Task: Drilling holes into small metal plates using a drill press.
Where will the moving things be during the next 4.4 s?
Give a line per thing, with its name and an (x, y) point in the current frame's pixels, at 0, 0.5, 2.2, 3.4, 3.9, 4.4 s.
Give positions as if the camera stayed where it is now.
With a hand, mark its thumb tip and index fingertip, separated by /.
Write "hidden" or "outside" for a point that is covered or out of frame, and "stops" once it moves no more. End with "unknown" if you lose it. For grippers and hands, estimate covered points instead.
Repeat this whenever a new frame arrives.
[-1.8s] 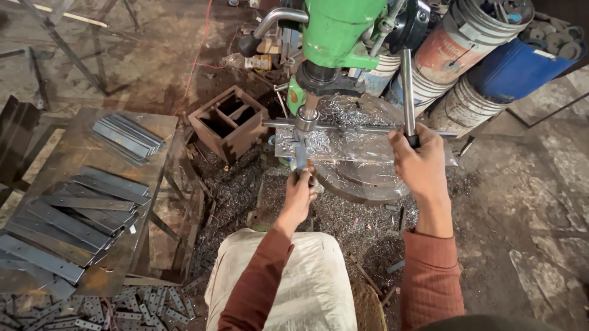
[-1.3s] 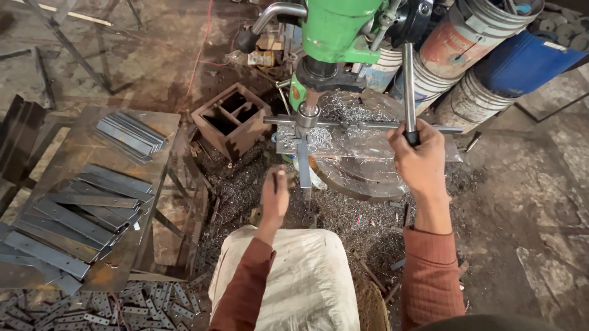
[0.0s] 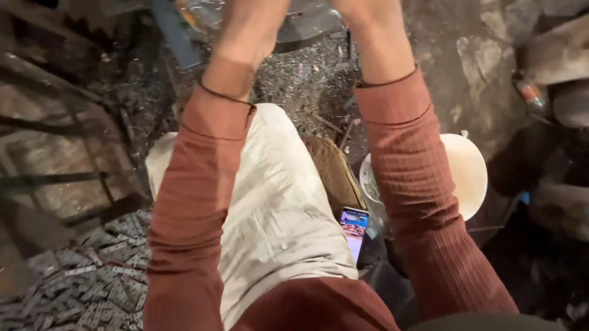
flat grey metal plate: (175, 32) (175, 32) (175, 32) (175, 32) (204, 36) (195, 32)
left hand: outside (303, 17)/(298, 10) outside (213, 60)/(193, 47) (223, 59)/(243, 55) (219, 51)/(235, 58)
right hand: (355, 0)/outside (347, 34)/(362, 3) (494, 40)/outside outside outside outside

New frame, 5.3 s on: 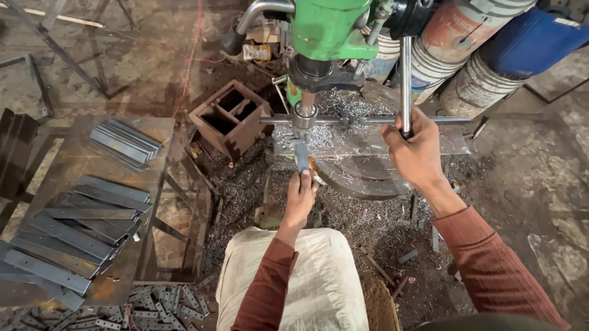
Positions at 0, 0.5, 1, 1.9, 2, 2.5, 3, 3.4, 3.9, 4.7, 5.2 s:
drill press feed lever: (406, 85) (404, 86) (401, 85) (396, 85) (396, 85) (419, 80) (421, 92) (423, 101) stops
flat grey metal plate: (302, 161) (301, 160) (301, 159) (304, 162) (304, 162) (299, 157) (297, 187) (249, 240) (272, 263) (309, 182) (304, 165)
left hand: (307, 170)/(316, 175) (307, 170)/(317, 174) (306, 170)/(315, 173) (308, 175)/(316, 175) (308, 174)/(317, 175) (304, 171)/(314, 172) (297, 211)/(298, 212) (255, 236)/(253, 230) (273, 279)/(269, 274) (314, 204)/(317, 197) (308, 173)/(310, 174)
right hand: (384, 129)/(399, 129) (382, 128)/(396, 128) (381, 126)/(394, 127) (379, 116)/(385, 119) (378, 116)/(385, 120) (398, 122)/(416, 122) (400, 136)/(426, 116) (403, 147)/(427, 128) (402, 147)/(424, 134) (404, 151)/(427, 130) (403, 153)/(426, 130)

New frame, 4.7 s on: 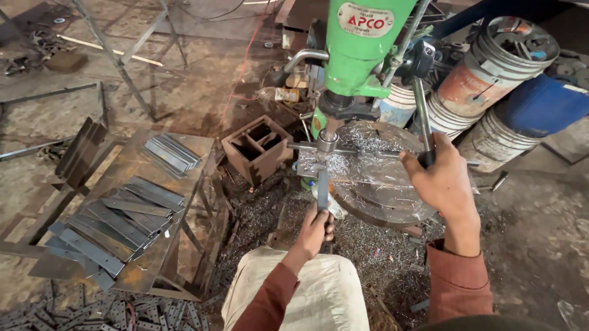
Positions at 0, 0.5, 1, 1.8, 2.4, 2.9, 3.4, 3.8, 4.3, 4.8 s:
drill press feed lever: (423, 120) (421, 119) (417, 120) (417, 119) (416, 120) (414, 124) (416, 124) (416, 125) stops
flat grey metal plate: (323, 191) (320, 176) (318, 177) (317, 177) (317, 178) (318, 180) stops
left hand: (326, 212)/(329, 206) (322, 184)/(324, 185) (322, 191)/(330, 194) (319, 191)/(328, 194) (320, 191)/(328, 194) (315, 187)/(329, 194) (315, 187)/(330, 192) (316, 188)/(332, 194) (317, 190)/(333, 194) (317, 192)/(331, 199)
right hand: (405, 155)/(425, 141) (404, 156)/(425, 141) (409, 151)/(419, 154) (408, 152)/(417, 160) (405, 148)/(411, 163) (398, 157)/(408, 165) stops

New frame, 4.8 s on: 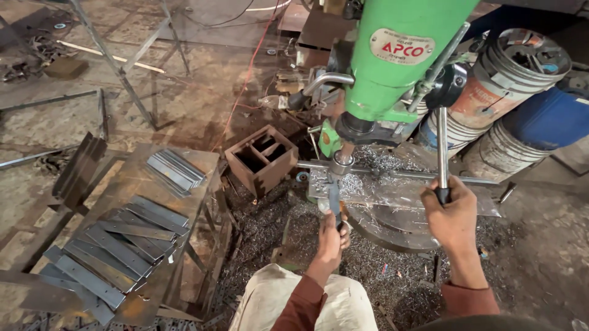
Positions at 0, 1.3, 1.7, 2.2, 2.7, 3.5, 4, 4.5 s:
right hand: (426, 191)/(430, 191) (424, 190)/(429, 191) (424, 188)/(428, 191) (424, 188)/(427, 190) (424, 188)/(427, 189) (422, 184)/(427, 184) stops

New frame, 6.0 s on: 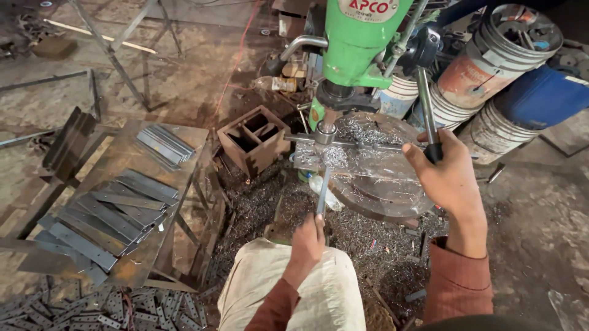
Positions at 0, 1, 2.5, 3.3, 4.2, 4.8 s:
drill press feed lever: (427, 112) (423, 116) (426, 108) (423, 114) (414, 114) (413, 122)
flat grey metal plate: (324, 191) (315, 168) (193, 201) (114, 208) (102, 216) (102, 216)
flat grey metal plate: hidden hidden hidden hidden (170, 160) (190, 143)
left hand: (320, 214)/(320, 222) (307, 189)/(303, 193) (192, 228)/(208, 222) (141, 224)/(109, 219) (184, 159)/(155, 163) (189, 168)/(193, 164)
right hand: (406, 148)/(420, 144) (402, 151)/(416, 146) (409, 147)/(419, 149) (407, 152)/(418, 150) (398, 154)/(406, 151) (397, 158)/(404, 155)

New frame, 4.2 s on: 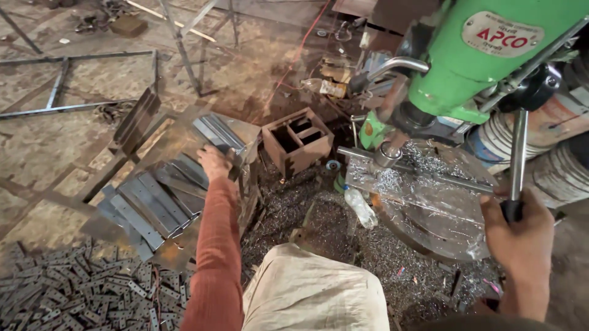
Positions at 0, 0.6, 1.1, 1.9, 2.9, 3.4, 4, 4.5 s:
drill press feed lever: (518, 161) (518, 170) (529, 169) (533, 159) (517, 157) (518, 160) (521, 157) (500, 153)
flat grey metal plate: (221, 147) (247, 137) (368, 224) (367, 192) (365, 190) (368, 191) (369, 190) (364, 185)
left hand: (234, 149)/(207, 148) (242, 161)/(244, 158) (361, 248)/(368, 249) (369, 209)/(371, 207) (368, 204)/(372, 205) (370, 204)/(375, 206) (370, 204)/(377, 204) (365, 202)/(371, 203)
right hand: (486, 201)/(497, 199) (487, 205)/(496, 205) (499, 204)/(510, 202) (525, 191)/(515, 202) (497, 184)/(494, 203) (491, 190)/(496, 207) (485, 194)/(498, 205) (467, 190)/(480, 195)

